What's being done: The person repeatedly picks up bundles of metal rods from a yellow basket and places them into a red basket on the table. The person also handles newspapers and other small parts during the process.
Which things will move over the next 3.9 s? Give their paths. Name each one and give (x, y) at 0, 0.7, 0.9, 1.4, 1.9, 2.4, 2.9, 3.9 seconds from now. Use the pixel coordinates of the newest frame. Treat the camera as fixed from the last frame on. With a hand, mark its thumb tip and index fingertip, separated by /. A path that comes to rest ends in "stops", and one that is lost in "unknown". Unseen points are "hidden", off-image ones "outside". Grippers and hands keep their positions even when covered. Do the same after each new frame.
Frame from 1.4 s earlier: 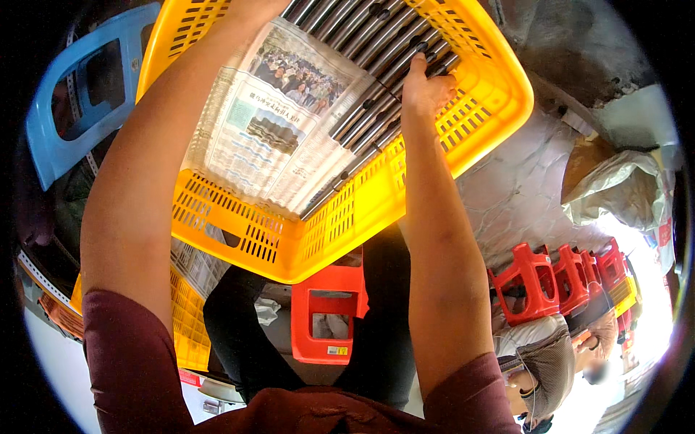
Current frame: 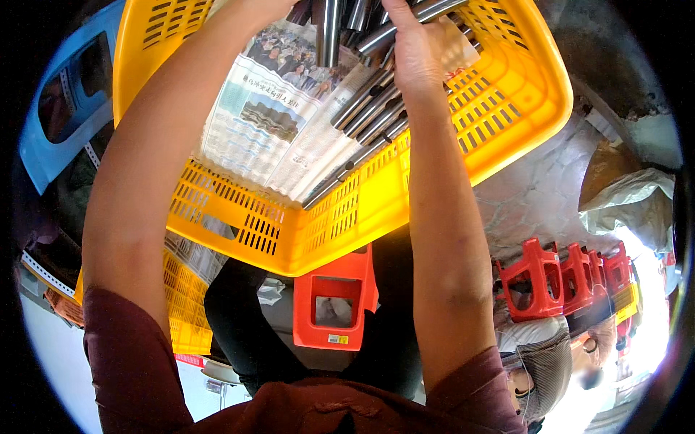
bundle of metal rods: (358, 22) (331, 55) (193, 169) outside outside (199, 412) (186, 385) (188, 359)
left hand: outside (332, 3)/(345, 10) (278, 124)/(298, 83) outside/(186, 378) outside/(207, 428) (196, 417)/(193, 401) (182, 379)/(180, 372) (187, 345)/(190, 350)
right hand: outside (358, 13)/(354, 10) (303, 120)/(334, 75) (232, 433)/(241, 374) outside (192, 410)/(187, 390) (179, 375)/(180, 365) (182, 346)/(174, 335)

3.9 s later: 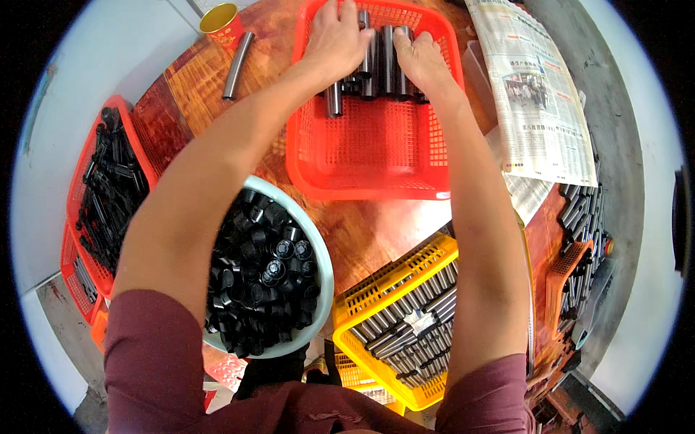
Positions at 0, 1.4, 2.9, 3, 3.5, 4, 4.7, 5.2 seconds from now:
small bundle of metal rods: (350, 400) (350, 400) (352, 400) (353, 399) (358, 394) (364, 396) (371, 402) (380, 417)
left hand: (373, 38)/(355, 6) (459, 389)/(482, 381) (351, 395)/(360, 393) (353, 394)/(363, 393) (353, 395)/(366, 388) (362, 392)/(357, 386) (369, 395)/(363, 390) (370, 411)/(360, 402)
right hand: (396, 34)/(421, 40) (342, 408)/(342, 403) (347, 395)/(341, 391) (348, 393)/(344, 389) (357, 390)/(355, 386) (344, 391)/(347, 389) (329, 384)/(334, 380) (327, 383)/(328, 380)

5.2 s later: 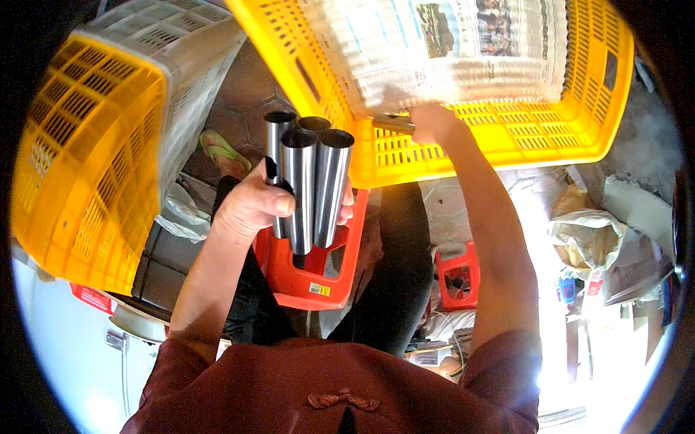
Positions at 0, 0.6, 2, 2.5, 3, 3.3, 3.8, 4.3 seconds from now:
small bundle of metal rods: (307, 179) (146, 389) (88, 280) (69, 321) hidden hidden hidden hidden
newspaper sheet: (451, 43) (451, 43) (451, 43) (451, 43) (451, 43) (451, 43) (423, 39) (431, 39)
left hand: (284, 207)/(342, 161) (159, 367)/(150, 331) (76, 278)/(79, 274) (89, 297)/(89, 292) (125, 367)/(116, 361) (299, 182)/(307, 157) (344, 105)/(345, 85) (310, 128)/(314, 110)
right hand: (417, 137)/(421, 124) (200, 377)/(186, 352) (79, 273)/(76, 269) (89, 335)/(84, 334) (187, 345)/(176, 342) (403, 164)/(408, 156) (438, 71)/(439, 88) (463, 94)/(456, 96)

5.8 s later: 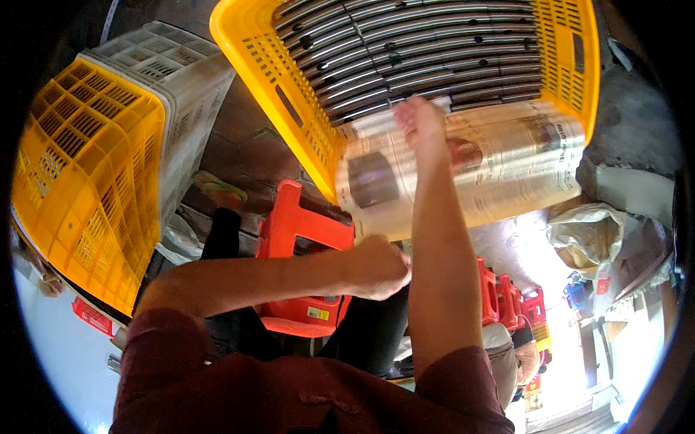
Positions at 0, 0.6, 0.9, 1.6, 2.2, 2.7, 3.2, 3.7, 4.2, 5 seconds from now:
newspaper sheet: (462, 168) (455, 147) stops
bundle of metal rods: (337, 60) (338, 64) (333, 71) (340, 76) (349, 78) (356, 83) (356, 127) (145, 371) (86, 368) (91, 314)
left hand: (391, 269)/(391, 258) (341, 6)/outside (346, 12)/outside (361, 69)/(345, 26) (366, 66)/(354, 60) (367, 73)/(361, 73) (357, 126)/(364, 107) (121, 410)/(115, 305) (83, 383)/(76, 350) (90, 326)/(89, 315)
right hand: (415, 92)/(409, 96) (357, 98)/(371, 110) (362, 94)/(386, 113) (354, 84)/(369, 85) (369, 80)/(366, 75) (378, 80)/(363, 69) (391, 127)/(367, 98) (170, 411)/(174, 315) (78, 371)/(73, 344) (86, 324)/(90, 316)

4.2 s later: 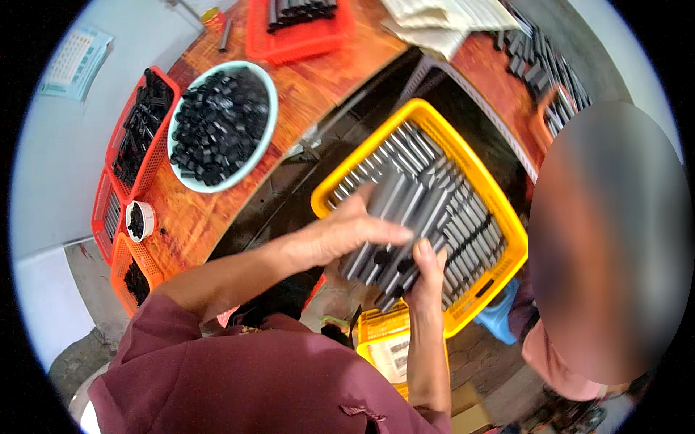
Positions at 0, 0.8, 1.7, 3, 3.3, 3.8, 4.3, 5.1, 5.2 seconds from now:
newspaper sheet: (391, 358) (391, 358) (391, 358) (391, 358) (399, 346) (392, 357) (391, 370) (389, 377) (389, 377)
bundle of metal rods: (396, 233) (307, 29) (299, 33) hidden hidden hidden hidden hidden hidden
bundle of metal rods: (401, 346) (401, 346) (401, 346) (401, 346) (401, 346) (401, 346) (401, 346) (393, 332) (392, 330)
left hand: (412, 233)/(407, 191) (290, 3)/(301, 15) (285, 38)/(274, 24) (382, 350)/(387, 347) (377, 350)/(381, 348) (404, 337)/(419, 332) (374, 362)/(374, 358) (425, 332)/(430, 328) (424, 332)/(430, 328)
right hand: (421, 242)/(418, 218) outside/(296, 10) (321, 25)/(330, 17) (373, 358)/(368, 355) (391, 346)/(380, 344) (383, 366)/(381, 363) (424, 344)/(424, 342) (370, 339)/(365, 338) (369, 337)/(364, 337)

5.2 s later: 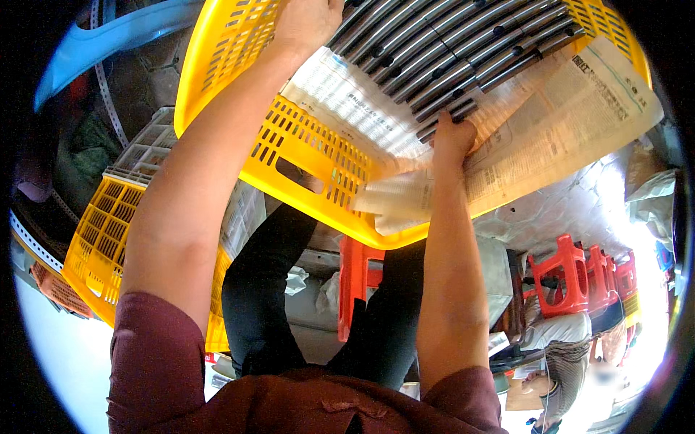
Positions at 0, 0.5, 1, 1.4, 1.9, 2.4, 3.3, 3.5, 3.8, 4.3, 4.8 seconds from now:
bundle of metal rods: (402, 60) (402, 57) (394, 53) (385, 46) (383, 49) (376, 74) (291, 406) outside (204, 417) (192, 370) (193, 346)
left hand: outside outside (348, 10)/outside (385, 26)/(364, 18) (390, 45)/(381, 32) (385, 51)/(386, 57) (278, 424)/(287, 340) outside outside/(189, 420) (191, 383)/(189, 374) (190, 359)/(191, 349)
right hand: (445, 108)/(445, 120) (457, 83)/(472, 88) (435, 76)/(464, 80) (405, 65)/(428, 61) (408, 38)/(421, 37) (399, 48)/(403, 46) (299, 370)/(332, 297) outside/(239, 415) (175, 417)/(182, 398) (184, 377)/(188, 366) (186, 358)/(186, 345)

